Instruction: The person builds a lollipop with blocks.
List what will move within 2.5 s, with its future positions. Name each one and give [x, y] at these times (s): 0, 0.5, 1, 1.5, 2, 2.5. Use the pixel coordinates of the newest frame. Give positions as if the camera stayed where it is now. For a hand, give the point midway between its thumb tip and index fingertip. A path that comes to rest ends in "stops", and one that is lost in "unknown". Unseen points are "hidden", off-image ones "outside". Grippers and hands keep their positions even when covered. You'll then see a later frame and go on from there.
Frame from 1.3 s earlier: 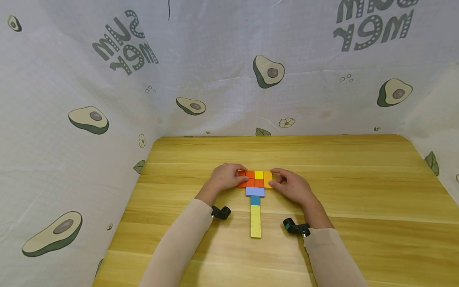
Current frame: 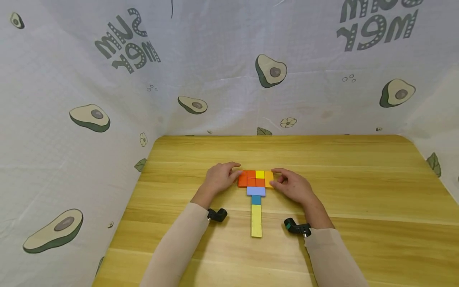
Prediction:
red rectangular block: hidden [227, 174] [223, 171] [240, 163] [253, 165] [255, 165]
left hand: [250, 170] [231, 172] [227, 174] [243, 164] [256, 165] [258, 164]

